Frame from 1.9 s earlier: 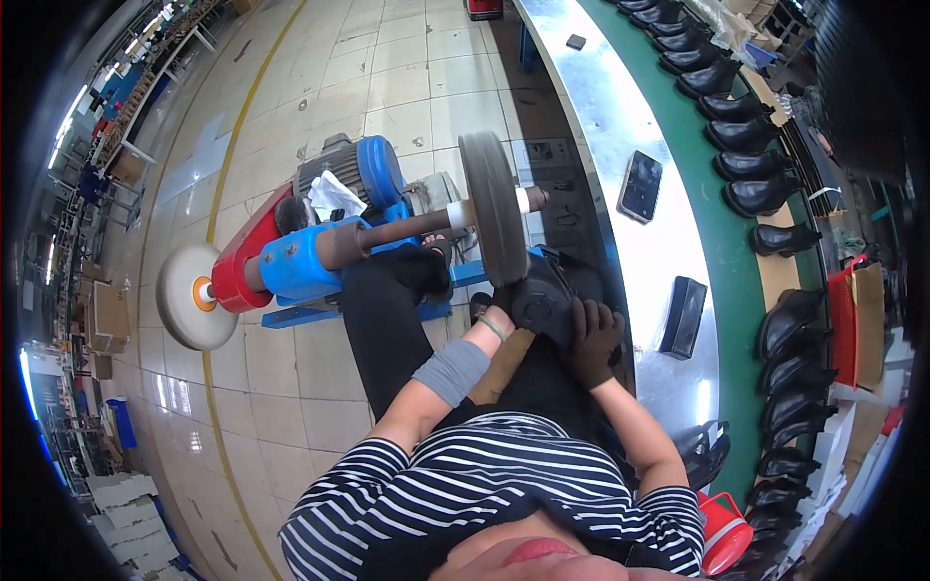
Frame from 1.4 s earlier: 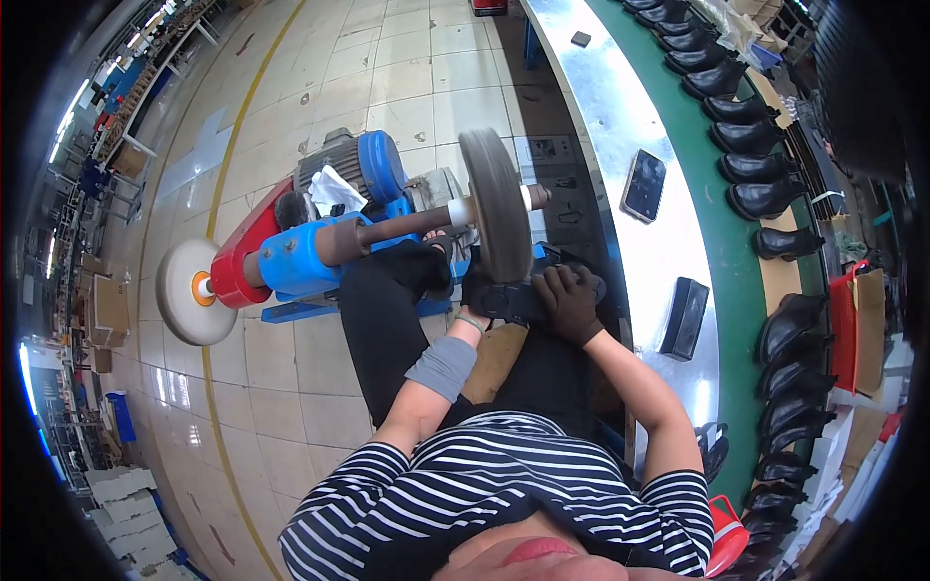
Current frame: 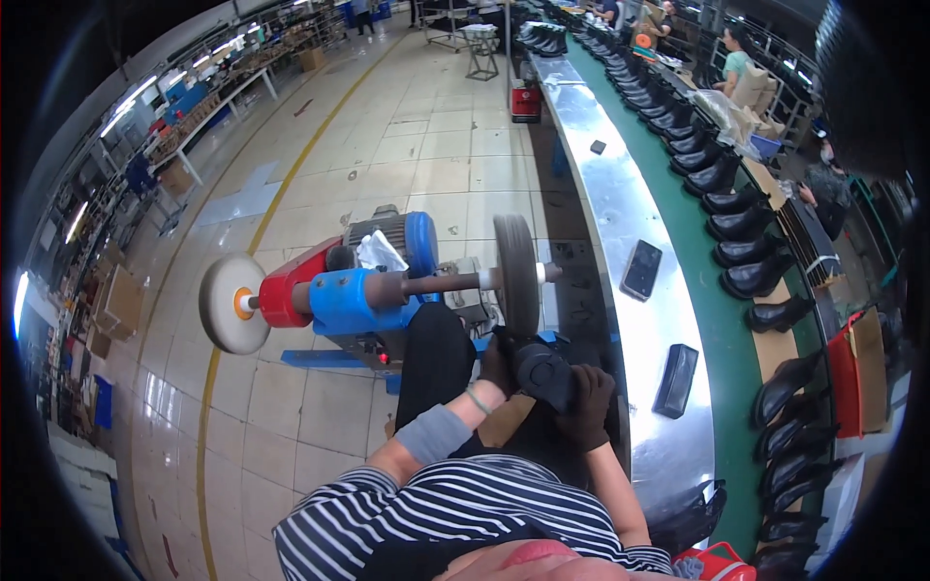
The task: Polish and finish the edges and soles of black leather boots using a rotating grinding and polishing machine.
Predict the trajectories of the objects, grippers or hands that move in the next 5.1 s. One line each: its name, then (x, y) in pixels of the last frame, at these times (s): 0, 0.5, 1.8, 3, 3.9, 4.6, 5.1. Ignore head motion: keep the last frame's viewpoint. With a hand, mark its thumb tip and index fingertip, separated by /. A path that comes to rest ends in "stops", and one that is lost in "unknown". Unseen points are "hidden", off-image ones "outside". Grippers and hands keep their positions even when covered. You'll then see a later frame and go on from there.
black leather ankle boot: (543, 372) (613, 354) (786, 354) stops
black leather ankle boot: (780, 314) (780, 314) (778, 318) (518, 387) (535, 392) (515, 401) (553, 376)
left hand: (504, 332)/(521, 333) (636, 344)/(632, 313) (549, 399)/(551, 399) (505, 337)/(510, 332) (520, 349)/(526, 346) (519, 353)/(530, 359) (503, 342)/(526, 343)
right hand: (559, 402)/(577, 367) (625, 398)/(615, 369) (772, 323)/(766, 323) (542, 315)/(517, 321) (545, 339)/(534, 329) (542, 353)/(551, 328) (542, 392)/(541, 377)

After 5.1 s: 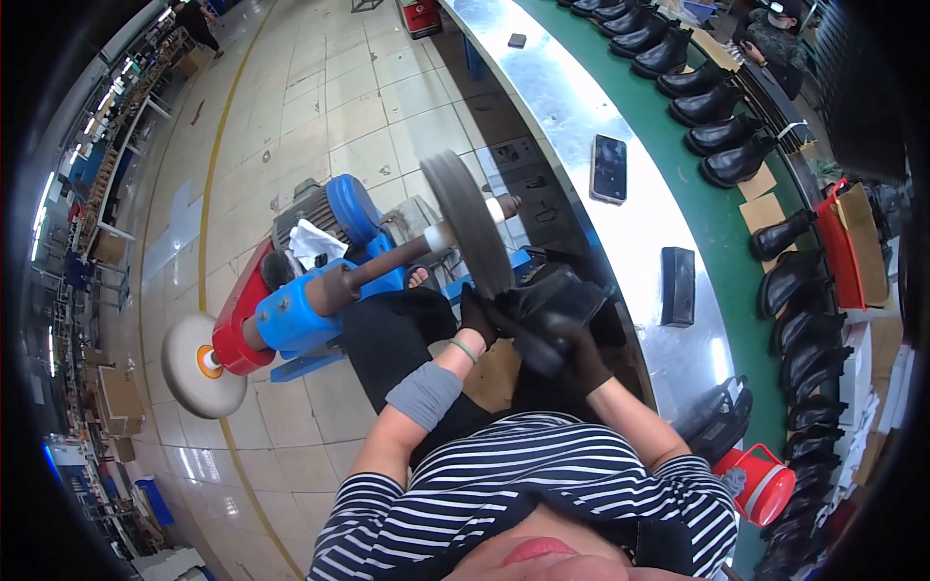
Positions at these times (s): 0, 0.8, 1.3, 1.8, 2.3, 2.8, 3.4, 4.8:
black leather ankle boot: (545, 312) (496, 331) (540, 335) (508, 353) (493, 318) (487, 354) (500, 329) (552, 297)
left hand: (476, 283)/(501, 276) (472, 286)/(491, 277) (471, 296)/(488, 286) (488, 319)/(511, 328) (507, 315)/(521, 306) (488, 324)/(501, 322) (473, 300)/(491, 295) (518, 305)/(528, 299)
right hand: (540, 340)/(532, 319) (533, 356)/(497, 298) (574, 372)/(551, 313) (533, 328)/(530, 300) (514, 270)/(505, 258) (495, 314)/(494, 283) (512, 250)/(491, 264) (557, 315)/(579, 264)

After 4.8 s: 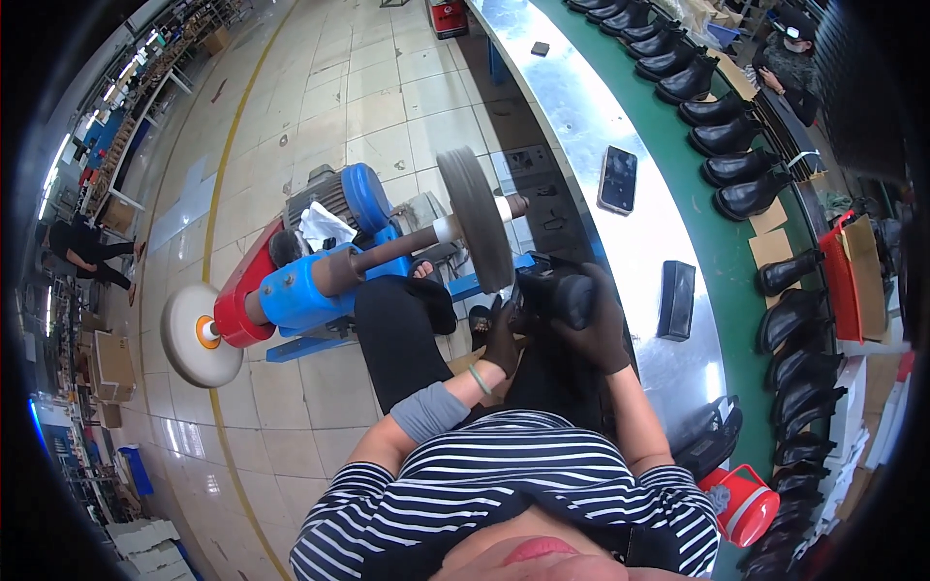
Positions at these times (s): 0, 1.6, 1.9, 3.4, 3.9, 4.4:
black leather ankle boot: (554, 298) (539, 315) (612, 322) (800, 254) stops
black rectangular block: (676, 299) (676, 299) (676, 299) (573, 273) (514, 294) (501, 295)
left hand: (520, 305)/(530, 301) (501, 291)/(511, 285) (516, 295)/(543, 270) (557, 342)/(552, 299) (525, 336)/(520, 307) (512, 322)/(501, 296)
right hand: (557, 317)/(584, 270) (565, 340)/(576, 306) (588, 346)/(633, 312) (567, 281)/(580, 260) (491, 302)/(512, 276) (480, 305)/(502, 280)

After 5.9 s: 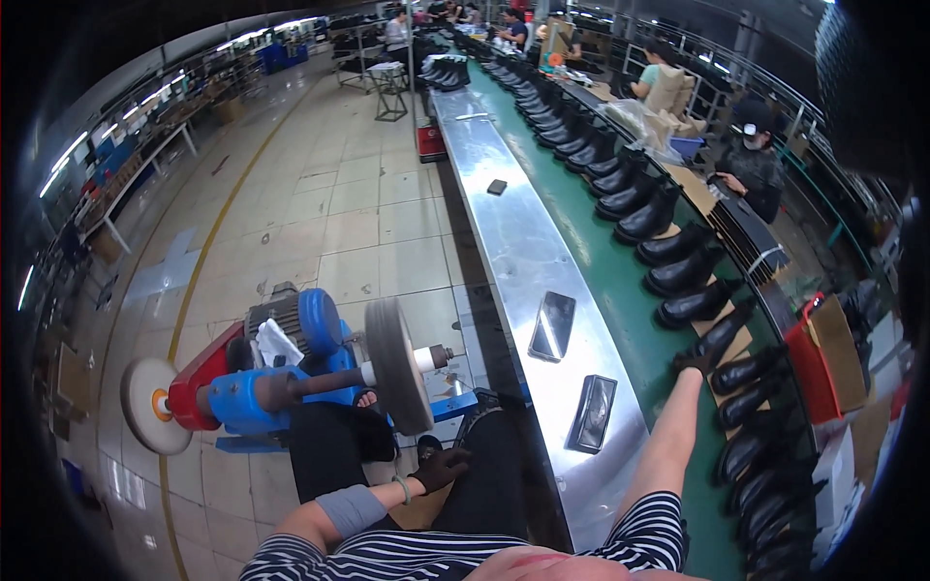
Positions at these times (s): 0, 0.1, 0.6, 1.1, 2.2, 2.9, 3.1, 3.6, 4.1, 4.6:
black leather ankle boot: (719, 337) (773, 345) (671, 386) (439, 463) (442, 470) (460, 486) (466, 491) (458, 451) (406, 497) (403, 500)
left hand: (466, 466)/(470, 453) (485, 466)/(490, 453) (490, 438)/(499, 431) (447, 409)/(462, 409) (454, 414)/(471, 419) (460, 430)/(477, 437) (466, 429)/(477, 443) (426, 396)/(448, 392) (434, 437)/(448, 435) (434, 453)/(449, 449)
right hand: (710, 342)/(702, 346) (746, 355)/(743, 352) (729, 404)/(741, 381) (482, 390)/(462, 393) (519, 382)/(472, 378) (499, 441)/(503, 408) (500, 537)/(501, 470) (490, 465)/(480, 453) (454, 532)/(429, 475) (464, 524)/(434, 475)

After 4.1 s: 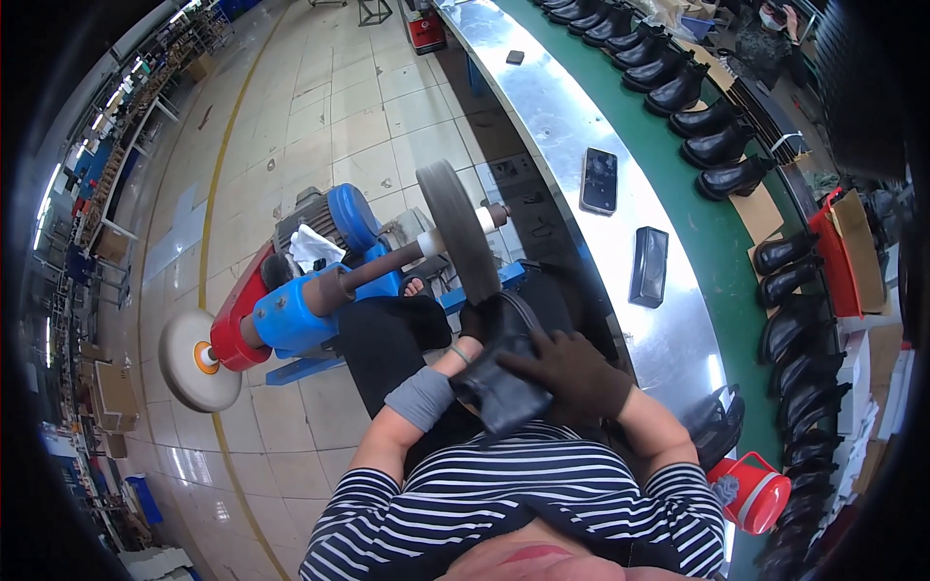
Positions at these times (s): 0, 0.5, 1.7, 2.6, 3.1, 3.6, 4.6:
black leather ankle boot: (506, 366) (516, 360) (490, 328) (495, 344) (532, 332) (547, 312) (537, 301)
left hand: (481, 314)/(494, 310) (494, 326)/(506, 320) (490, 316)/(510, 313) (492, 354)/(495, 333) (515, 316)/(528, 309) (523, 314)/(533, 306) (486, 286)/(490, 273)
right hand: (545, 401)/(511, 342) (557, 388)/(522, 337) (520, 303)/(511, 298) (505, 268)/(487, 263) (540, 280)/(543, 260) (548, 339)/(560, 275) (531, 321)/(519, 289)

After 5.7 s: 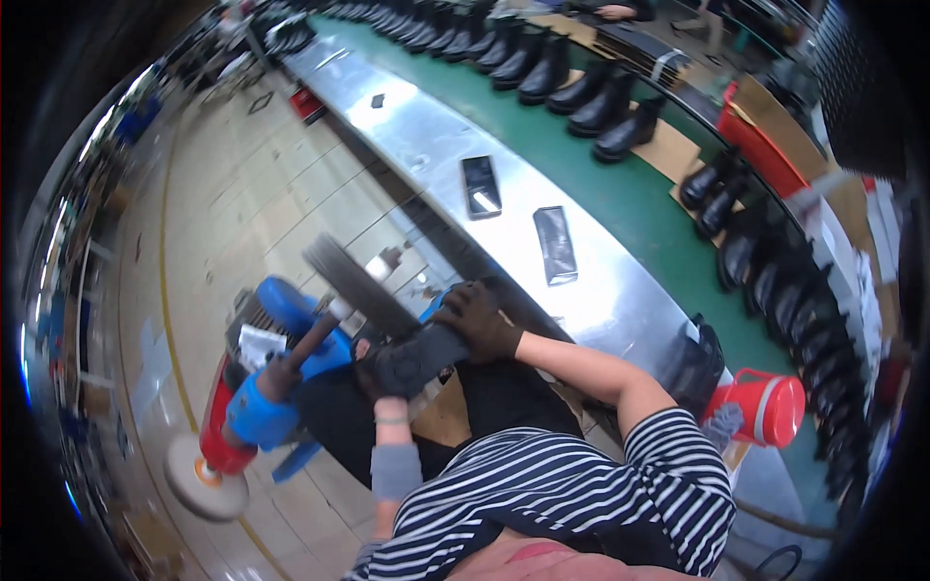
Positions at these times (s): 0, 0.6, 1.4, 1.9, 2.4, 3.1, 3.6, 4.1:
black leather ankle boot: (421, 356) (682, 158) (692, 171) stops
black leather ankle boot: (628, 132) (628, 132) (660, 148) (657, 141) (495, 345) (476, 353) (485, 375) (464, 381)
left hand: (390, 351)/(402, 349) (483, 340)/(486, 319) (473, 338)/(483, 341) (479, 328)/(489, 334) (482, 328)/(477, 319) (455, 324)/(453, 321) (447, 342)/(444, 335) unknown
right hand: (482, 352)/(458, 312) (686, 189)/(674, 177) (654, 155)/(640, 166) (679, 196)/(675, 180) (485, 286)/(477, 293) (487, 260)/(452, 276) (453, 276)/(429, 289) (438, 282)/(427, 280)

